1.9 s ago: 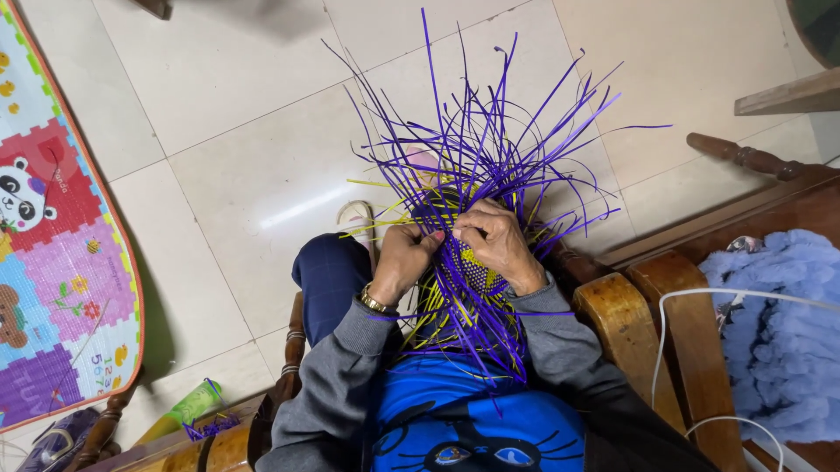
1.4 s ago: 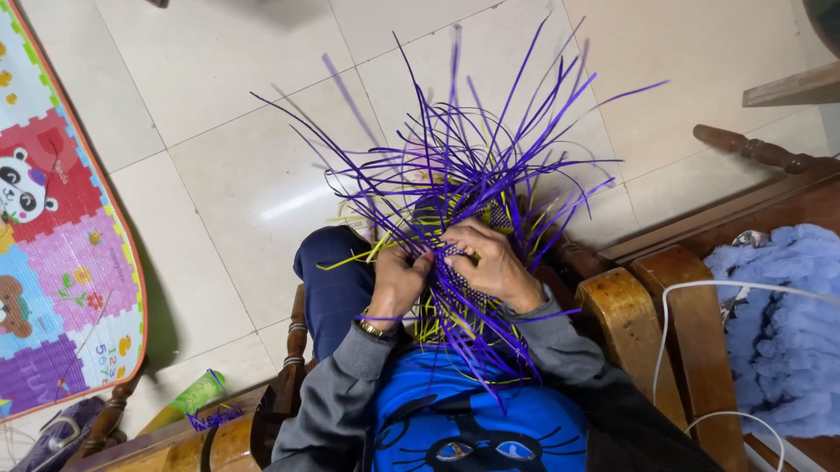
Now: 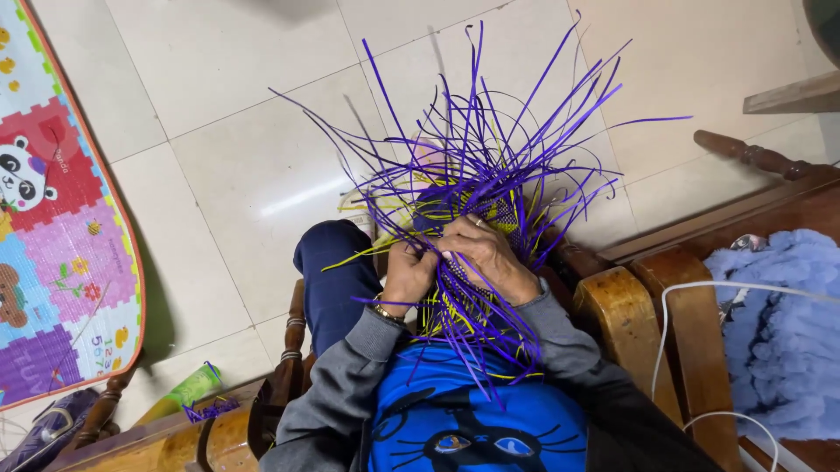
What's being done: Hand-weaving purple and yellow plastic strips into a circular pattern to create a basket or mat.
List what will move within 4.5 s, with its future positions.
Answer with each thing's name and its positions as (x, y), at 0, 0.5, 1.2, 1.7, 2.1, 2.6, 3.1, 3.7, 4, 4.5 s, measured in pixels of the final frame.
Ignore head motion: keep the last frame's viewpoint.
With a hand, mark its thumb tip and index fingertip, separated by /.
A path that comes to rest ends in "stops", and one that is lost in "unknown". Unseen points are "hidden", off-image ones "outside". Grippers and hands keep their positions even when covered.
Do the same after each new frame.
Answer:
purple and yellow woven basket with loose strips: (465, 249) (452, 251) (448, 257) (446, 258) (451, 255) stops
left hand: (438, 248)/(446, 249) (430, 249)/(437, 253) (434, 258)/(430, 256) (427, 247)/(433, 257) (438, 269)/(432, 265) (431, 257)/(432, 259) (435, 253)/(440, 257) (437, 252)/(441, 253) (435, 254)/(438, 258) (443, 253)/(447, 264)
right hand: (446, 246)/(431, 250) (432, 249)/(424, 247) (436, 252)/(434, 254) (429, 269)/(428, 270) (441, 258)/(429, 259) (435, 253)/(425, 247) (449, 258)/(430, 247) (442, 264)/(426, 268) (441, 255)/(427, 254) (450, 284)/(445, 279)

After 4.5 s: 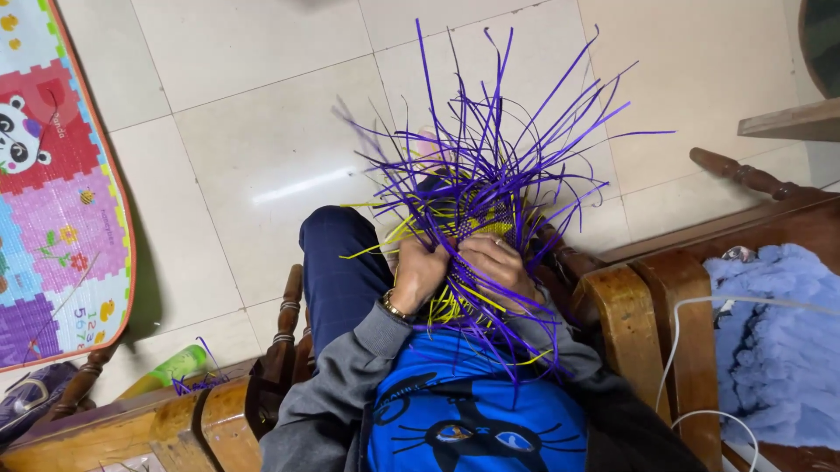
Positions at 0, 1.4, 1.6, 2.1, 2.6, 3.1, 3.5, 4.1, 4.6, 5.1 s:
left hand: (452, 239)/(455, 250) (439, 232)/(442, 235) (438, 238)/(442, 244) (427, 221)/(432, 230) (424, 231)/(424, 250) (437, 251)/(442, 251) (438, 246)/(441, 254) (435, 251)/(436, 255) (437, 245)/(437, 256) (438, 247)/(443, 248)
right hand: (463, 264)/(457, 258) (459, 263)/(461, 273) (456, 278)/(449, 284) (462, 276)/(464, 292) (471, 305)/(460, 291) (453, 253)/(436, 245) (444, 249)/(435, 242) (439, 242)/(433, 238) (451, 244)/(439, 246) (449, 244)/(442, 236)

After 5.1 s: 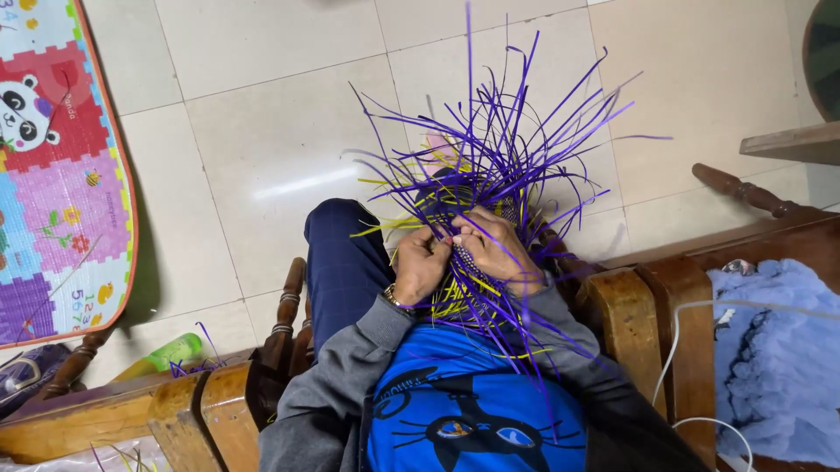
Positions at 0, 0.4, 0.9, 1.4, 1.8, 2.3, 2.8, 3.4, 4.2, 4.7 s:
left hand: (446, 241)/(451, 241) (451, 236)/(455, 242) (453, 224)/(445, 249) (443, 248)/(449, 246) (442, 248)/(449, 245) (447, 238)/(450, 243) (444, 241)/(450, 239) (456, 235)/(454, 243) (443, 233)/(440, 231) (446, 232)/(444, 231)
right hand: (458, 237)/(452, 228) (458, 245)/(462, 256) (454, 253)/(466, 226) (462, 248)/(458, 240) (447, 242)/(437, 232) (450, 229)/(440, 231) (455, 234)/(445, 233) (458, 227)/(457, 227) (432, 286)/(445, 272) (451, 246)/(449, 235)

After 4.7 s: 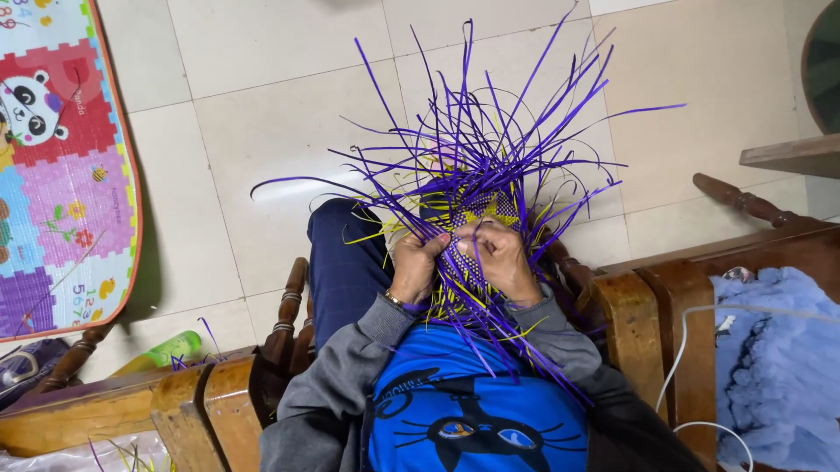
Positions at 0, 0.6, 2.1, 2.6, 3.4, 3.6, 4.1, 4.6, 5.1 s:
right hand: (456, 244)/(455, 233) (455, 230)/(444, 219) (471, 239)/(466, 215) (465, 233)/(462, 218) (469, 240)/(464, 247) (479, 246)/(466, 234) (462, 223)/(458, 224) (461, 223)/(458, 226) (465, 236)/(468, 248)

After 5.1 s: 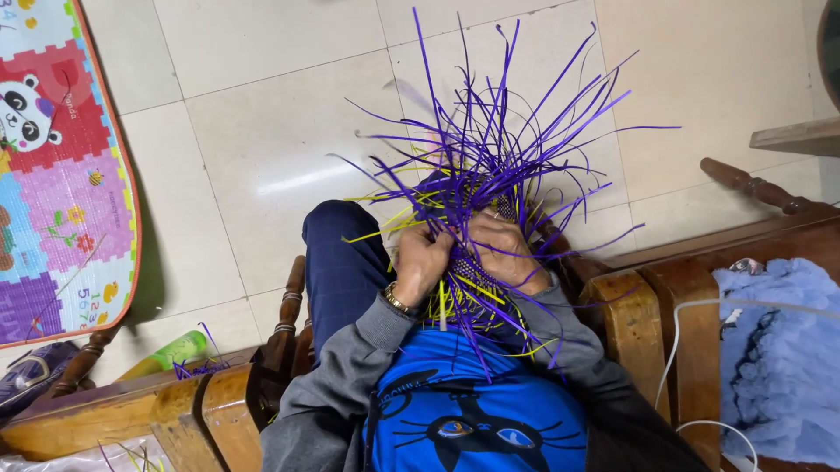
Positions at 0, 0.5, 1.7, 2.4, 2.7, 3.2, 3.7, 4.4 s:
left hand: (446, 229)/(453, 236) (444, 230)/(447, 242) (449, 231)/(449, 244) (450, 230)/(456, 241) (450, 233)/(451, 236) (405, 207)/(402, 218) (425, 238)/(429, 240) (428, 247)/(433, 243)
right hand: (460, 239)/(464, 250) (455, 228)/(455, 228) (465, 219)/(458, 225) (457, 238)/(450, 236) (464, 249)/(455, 253) (466, 303)/(457, 301) (454, 238)/(448, 235) (426, 241)/(423, 242)

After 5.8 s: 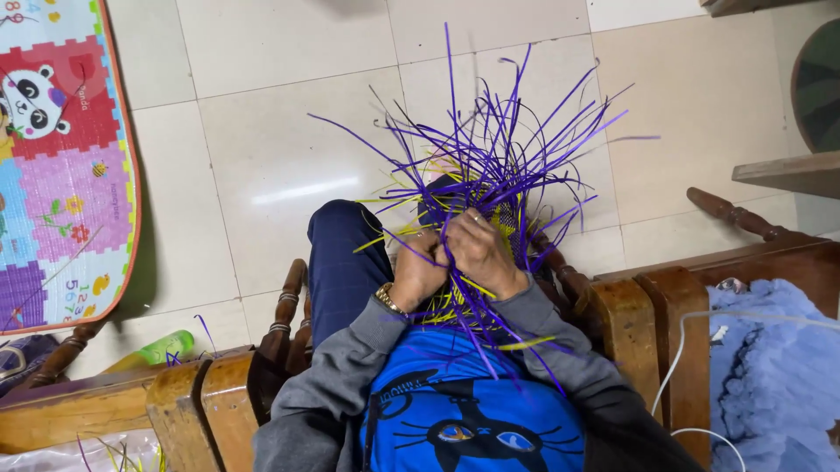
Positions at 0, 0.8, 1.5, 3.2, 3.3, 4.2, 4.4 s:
left hand: (442, 245)/(442, 250) (446, 247)/(445, 250) (449, 241)/(453, 242) (394, 235)/(398, 223) (379, 216)/(379, 217) (412, 245)/(409, 241) (441, 253)/(432, 250)
right hand: (447, 232)/(447, 239) (451, 236)/(447, 245) (457, 237)/(450, 237) (447, 327)/(456, 289) (445, 326)/(456, 290) (438, 314)/(455, 290) (428, 310)/(447, 291)

